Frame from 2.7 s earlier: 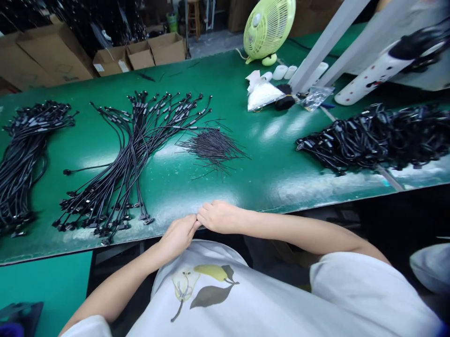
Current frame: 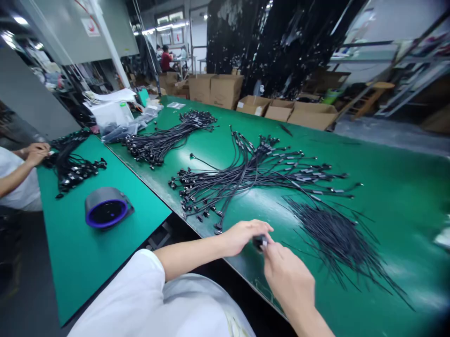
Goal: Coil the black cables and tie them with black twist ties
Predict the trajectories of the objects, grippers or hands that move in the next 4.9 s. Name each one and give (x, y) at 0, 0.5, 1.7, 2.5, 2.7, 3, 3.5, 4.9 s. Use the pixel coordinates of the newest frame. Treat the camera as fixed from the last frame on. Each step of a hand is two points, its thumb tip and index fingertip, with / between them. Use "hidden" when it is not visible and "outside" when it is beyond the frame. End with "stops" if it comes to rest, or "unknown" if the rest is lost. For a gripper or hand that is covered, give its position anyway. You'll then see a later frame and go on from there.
black cable: (259, 242) (254, 247) (400, 319) hidden hidden hidden hidden hidden
left hand: (269, 229)/(271, 247) (265, 234)/(269, 246) (304, 303)/(307, 297) (256, 242)/(261, 242) (225, 207)/(227, 198) (223, 200)/(224, 197) (249, 213)/(248, 218) (222, 203)/(233, 204)
right hand: (270, 247)/(269, 254) (267, 253)/(263, 257) (403, 325)/(375, 317) (362, 297)/(353, 284) (313, 272)/(305, 263) (280, 252)/(270, 245) (252, 203)/(247, 198) (343, 269)/(330, 261)

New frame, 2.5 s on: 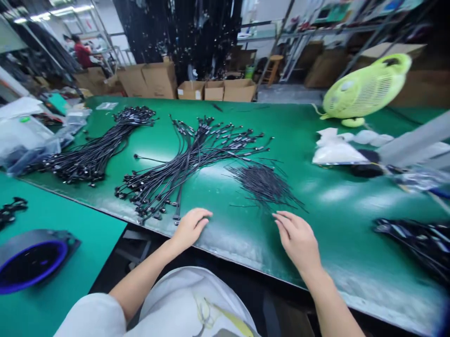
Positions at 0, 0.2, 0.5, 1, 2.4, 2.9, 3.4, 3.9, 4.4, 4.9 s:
black cable: hidden hidden hidden (192, 188) (186, 188) (211, 227) (213, 221) (217, 246) (215, 260) (216, 260)
left hand: (204, 218)/(210, 215) (174, 198)/(175, 188) (174, 192)/(175, 189) (188, 196)/(190, 200) (158, 197)/(170, 194) (207, 234)/(210, 242) (208, 235)/(213, 243) (217, 261)/(219, 272) (221, 264)/(213, 266) (216, 273)/(214, 277)
right hand: (279, 222)/(274, 216) (250, 221)/(245, 216) (224, 217)/(218, 214) (195, 185)/(191, 181) (260, 209)/(256, 207) (220, 233)/(222, 237) (226, 211)/(224, 225) (227, 229)/(221, 234) (223, 260)/(223, 261) (223, 266)/(224, 268)

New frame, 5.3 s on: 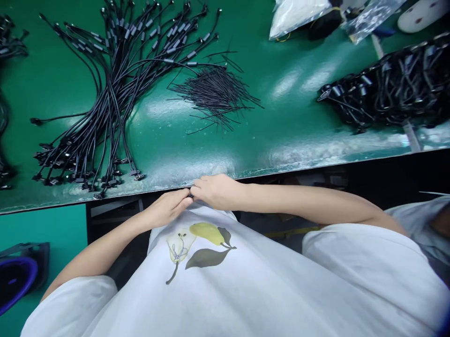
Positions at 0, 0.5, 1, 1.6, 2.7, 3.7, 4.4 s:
black cable: (191, 194) (174, 161) (177, 157) (193, 156) (176, 150) (168, 168) (170, 157)
black twist tie: hidden (233, 91) (246, 98) hidden hidden (173, 169) (176, 159)
left hand: (191, 200)/(192, 203) (181, 168)/(183, 174) (180, 161)/(184, 167) (182, 172)/(189, 168) (176, 160)/(178, 152) (158, 161)/(176, 173) (175, 159)/(178, 154)
right hand: (197, 194)/(199, 194) (229, 101)/(223, 104) (243, 100)/(240, 103) (185, 176)/(182, 174) (178, 156)/(180, 159) (180, 167)/(185, 171) (180, 166)/(179, 168)

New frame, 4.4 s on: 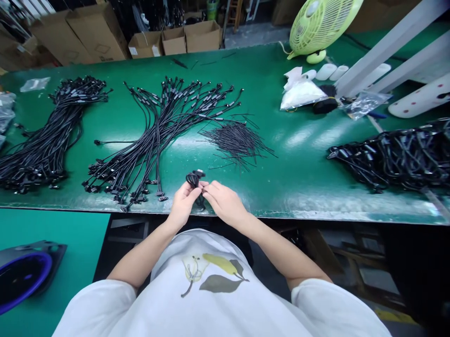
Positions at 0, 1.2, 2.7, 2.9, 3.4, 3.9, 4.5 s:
black cable: (196, 185) (359, 153) hidden hidden hidden hidden hidden
black cable: hidden hidden (130, 123) (157, 152) (170, 180) (182, 187) (182, 183)
left hand: (201, 187)/(203, 184) (156, 171)/(152, 162) (97, 199)/(108, 201) (130, 187)/(140, 189) (132, 193)/(150, 194) (184, 199)/(190, 201) (171, 186)/(182, 200)
right hand: (203, 194)/(200, 195) (352, 157)/(347, 135) unknown

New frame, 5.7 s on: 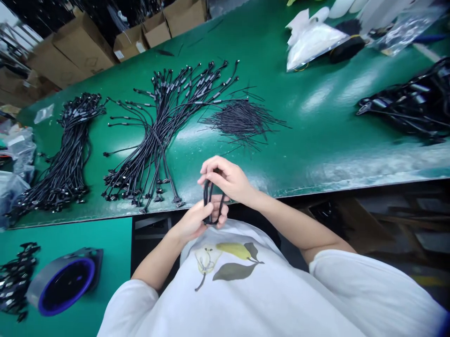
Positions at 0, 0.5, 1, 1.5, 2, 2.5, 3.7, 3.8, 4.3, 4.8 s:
black cable: (212, 198) (210, 195) (208, 195) (213, 202) (218, 208) (221, 204) (215, 170) (217, 171) (206, 204) (195, 160)
black twist tie: hidden hidden hidden hidden hidden hidden (212, 179) (210, 178) (203, 170) (196, 163)
left hand: (215, 202)/(226, 198) (219, 217)/(227, 200) (201, 196)/(218, 205) (216, 205)/(215, 214) (217, 207)/(215, 218) (222, 202)/(221, 213) (211, 179)/(213, 170) (212, 182)/(215, 173) (215, 189)/(220, 187) (190, 161)/(201, 153)
right hand: (206, 173)/(206, 171) (210, 178)/(202, 176) (205, 176)/(201, 178) (217, 206)/(220, 206) (223, 209)/(226, 209) (225, 206)/(227, 205) (216, 185)/(215, 186) (215, 189)/(210, 188) (216, 192)/(217, 193) (199, 165)/(200, 168)

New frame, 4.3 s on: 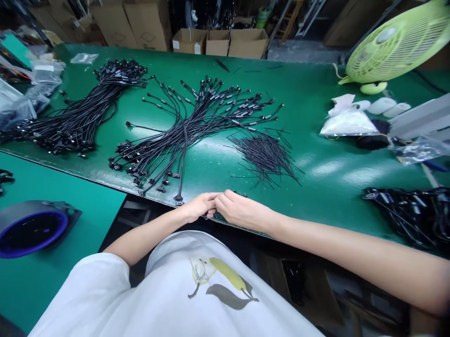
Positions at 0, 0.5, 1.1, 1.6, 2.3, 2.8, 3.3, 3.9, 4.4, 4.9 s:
black cable: (210, 213) (218, 168) (217, 190) (235, 209) (236, 199) (244, 186) (255, 196) hidden hidden hidden
black cable: hidden hidden hidden hidden hidden hidden hidden hidden (186, 153) (213, 118)
black twist tie: (220, 182) (217, 172) (218, 186) hidden hidden hidden hidden hidden hidden hidden
left hand: (225, 204)/(228, 204) (214, 168)/(225, 165) (215, 172)/(234, 185) (227, 209)/(245, 197) (234, 204)/(242, 192) (242, 185)/(244, 177) (254, 205)/(261, 189) (181, 178)/(178, 164) (188, 165)/(193, 160) (148, 176)/(151, 183)
right hand: (225, 206)/(223, 208) (220, 175)/(217, 178) (225, 190)/(220, 193) (231, 200)/(224, 208) (235, 200)/(236, 194) (246, 196)/(245, 189) (246, 195)/(247, 189) outside/(440, 180) (280, 178)/(281, 157) (271, 71)/(276, 101)

